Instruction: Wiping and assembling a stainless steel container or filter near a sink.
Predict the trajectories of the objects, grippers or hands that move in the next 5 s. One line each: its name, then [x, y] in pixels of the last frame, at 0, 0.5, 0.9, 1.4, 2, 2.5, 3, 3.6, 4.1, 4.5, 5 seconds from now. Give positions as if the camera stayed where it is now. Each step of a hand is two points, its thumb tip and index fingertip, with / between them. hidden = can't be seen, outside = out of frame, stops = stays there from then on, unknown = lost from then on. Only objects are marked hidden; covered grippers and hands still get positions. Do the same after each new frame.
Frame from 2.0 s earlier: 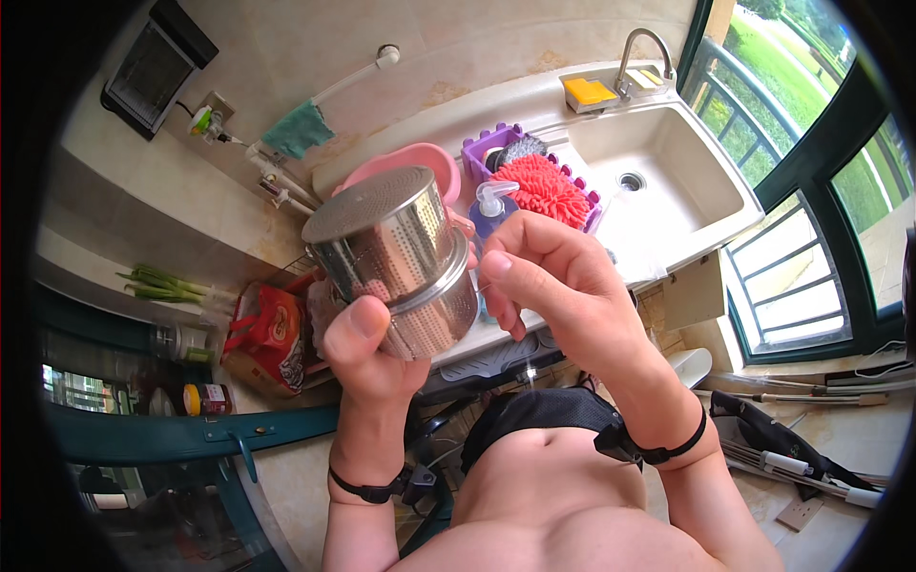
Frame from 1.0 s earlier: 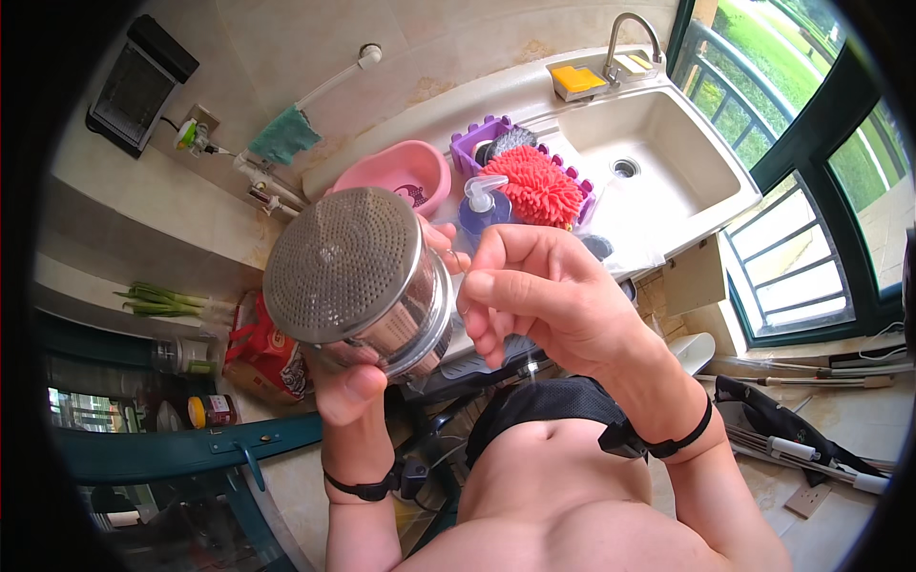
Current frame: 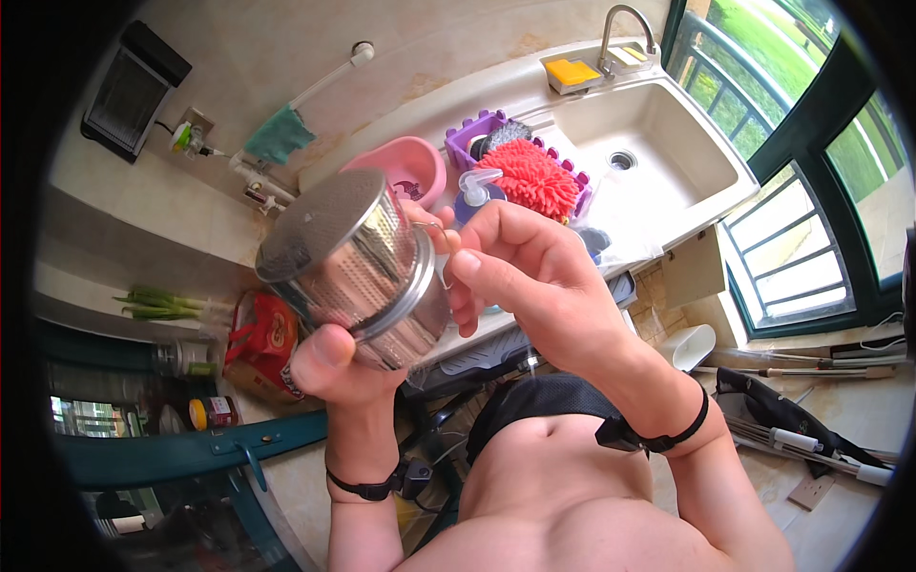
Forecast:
perforated stainless steel strainer canister with wire: [358, 269] [357, 271] [350, 286] [358, 284] [368, 269] [366, 272] [402, 282] [376, 269] [387, 241] [381, 230] [385, 252]
left hand: [325, 329]/[393, 180] [280, 333]/[384, 179] [345, 377]/[388, 186] [315, 356]/[395, 184] [281, 284]/[408, 183] [343, 331]/[407, 185] [398, 376]/[342, 215] [338, 348]/[405, 209] [329, 237]/[404, 177] [311, 218]/[396, 170] [295, 238]/[417, 174]
right hand: [461, 252]/[461, 260] [467, 266]/[469, 280] [468, 275]/[469, 291] [474, 277]/[472, 290] [470, 296]/[472, 286] [478, 270]/[478, 282] [470, 284]/[478, 296] [458, 283]/[462, 293] [463, 256]/[475, 267] [457, 252]/[466, 261] [472, 269]/[473, 283]

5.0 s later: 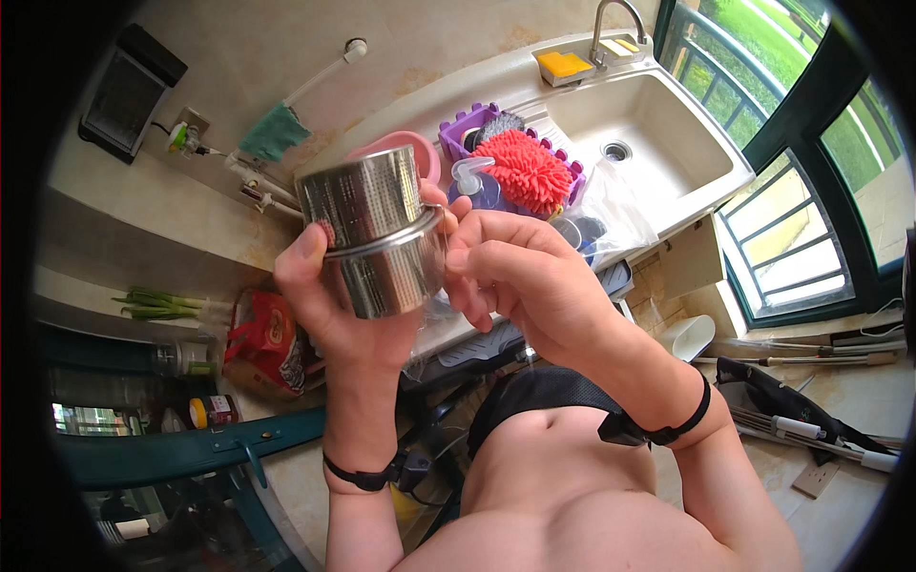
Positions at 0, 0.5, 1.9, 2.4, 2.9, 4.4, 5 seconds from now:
perforated stainless steel strainer canister with wire: [374, 233] [376, 236] [363, 294] [366, 320] [393, 312] [370, 269] [360, 267]
left hand: [285, 220]/[405, 157] [275, 241]/[407, 160] [386, 379]/[380, 197] [411, 474]/[374, 234] [448, 395]/[377, 223] [325, 292]/[416, 199] [288, 269]/[399, 188]
right hand: [461, 248]/[462, 263] [466, 268]/[471, 284] [485, 263]/[481, 282] [492, 278]/[493, 290] [491, 279]/[497, 296] [465, 272]/[455, 288] [460, 286]/[467, 308]

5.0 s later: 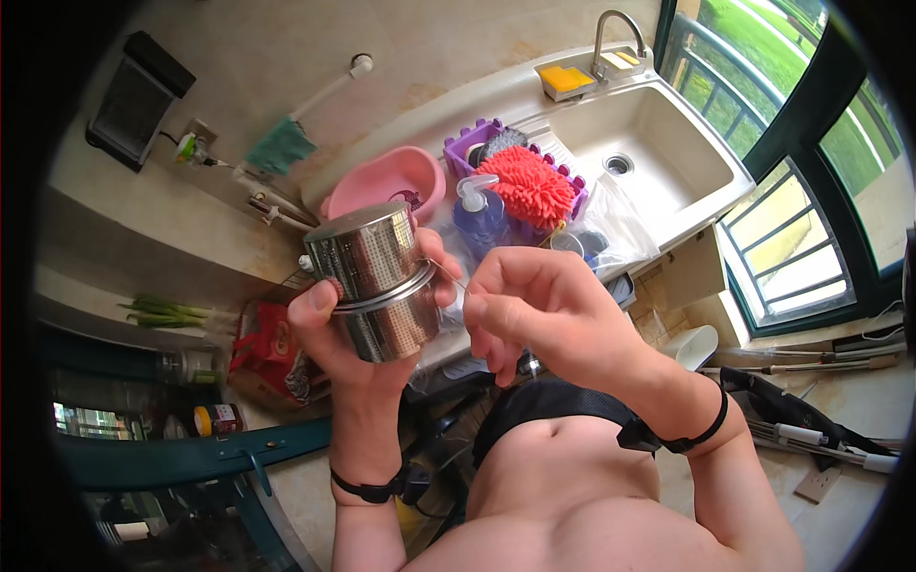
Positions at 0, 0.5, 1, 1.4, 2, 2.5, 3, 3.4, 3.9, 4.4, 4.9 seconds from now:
perforated stainless steel strainer canister with wire: [372, 282] [393, 253] [405, 239] [398, 232] [394, 234] [397, 248] [385, 289] [381, 292] [382, 273] [402, 267] [370, 280]
left hand: [303, 283]/[408, 207] [326, 234]/[415, 195] [349, 213]/[425, 193] [346, 214]/[406, 186] [332, 214]/[416, 193] [327, 231]/[429, 191] [327, 384]/[414, 187] [374, 384]/[410, 192] [290, 352]/[402, 184] [376, 324]/[421, 183] [330, 339]/[401, 183]
right hand: [466, 301]/[473, 322] [484, 288]/[473, 276] [503, 283]/[477, 282] [472, 277]/[480, 272] [471, 278]/[478, 270] [475, 298]/[487, 249] [478, 336]/[491, 320] [477, 309]/[486, 313] [481, 280]/[480, 292] [491, 269]/[487, 262] [487, 295]/[476, 269]

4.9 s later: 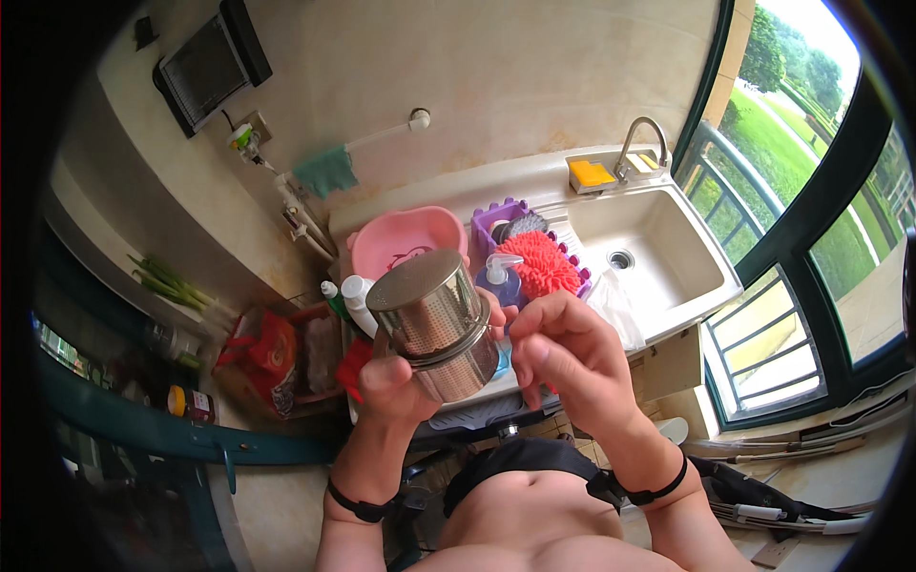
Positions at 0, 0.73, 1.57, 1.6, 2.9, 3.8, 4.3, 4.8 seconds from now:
perforated stainless steel strainer canister with wire: [435, 323] [476, 292] [464, 317] [466, 317] [503, 300] [526, 279] [531, 287] [508, 290]
left hand: [401, 362]/[469, 251] [424, 267]/[486, 262] [445, 342]/[480, 264] [460, 360]/[479, 265] [538, 355]/[453, 250] [520, 295]/[511, 233] [492, 277]/[514, 225] [478, 301]/[506, 244]
right hand: [527, 354]/[518, 334] [530, 347]/[531, 337] [534, 352]/[528, 346] [535, 351]/[529, 346] [549, 337]/[555, 310] [556, 311]/[574, 258] [574, 302]/[587, 262] [567, 314]/[578, 275]

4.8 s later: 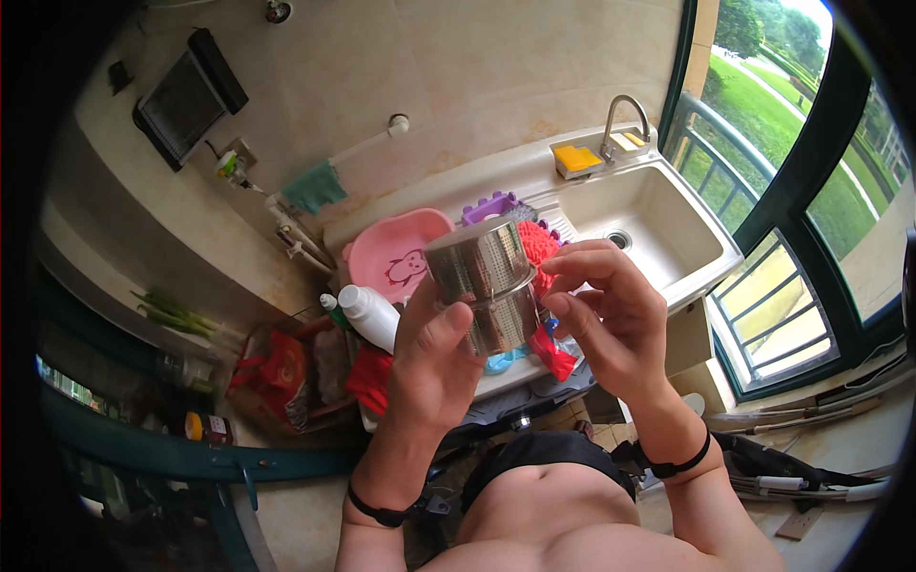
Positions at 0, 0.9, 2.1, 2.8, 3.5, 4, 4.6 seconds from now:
perforated stainless steel strainer canister with wire: [484, 285] [479, 298] [449, 328] [445, 371] [444, 401] [429, 412] [408, 377]
left hand: [452, 298]/[480, 239] [529, 329]/[438, 255] [524, 331]/[443, 269] [497, 344]/[406, 315] [472, 361]/[400, 375] [448, 363]/[390, 390] [485, 348]/[371, 310]
right hand: [547, 301]/[552, 262] [540, 317]/[542, 315] [513, 349]/[519, 339] [511, 361]/[512, 361] [503, 364]/[500, 389] [483, 374]/[492, 404] [502, 356]/[480, 359]

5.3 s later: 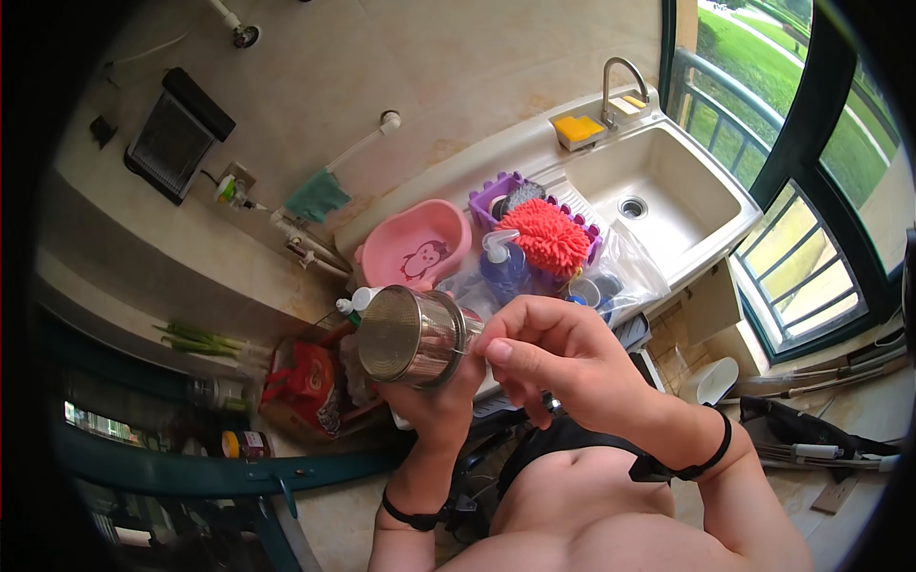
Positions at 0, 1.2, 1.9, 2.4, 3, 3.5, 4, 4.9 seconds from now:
perforated stainless steel strainer canister with wire: [417, 337] [448, 353] [451, 389] [469, 398] [456, 403] [481, 407] [511, 433] [534, 431]
left hand: [481, 332]/[411, 285] [498, 346]/[416, 302] [517, 391]/[426, 336] [531, 402]/[446, 358] [533, 421]/[452, 342] [544, 428]/[463, 364] [518, 406]/[511, 380] [529, 401]/[538, 395]
right hand: [495, 337]/[482, 347] [500, 335]/[506, 333] [503, 360]/[506, 367] [528, 383]/[533, 375] [528, 362]/[528, 373] [532, 386]/[542, 382] [547, 390]/[546, 381] [573, 398]/[579, 385]

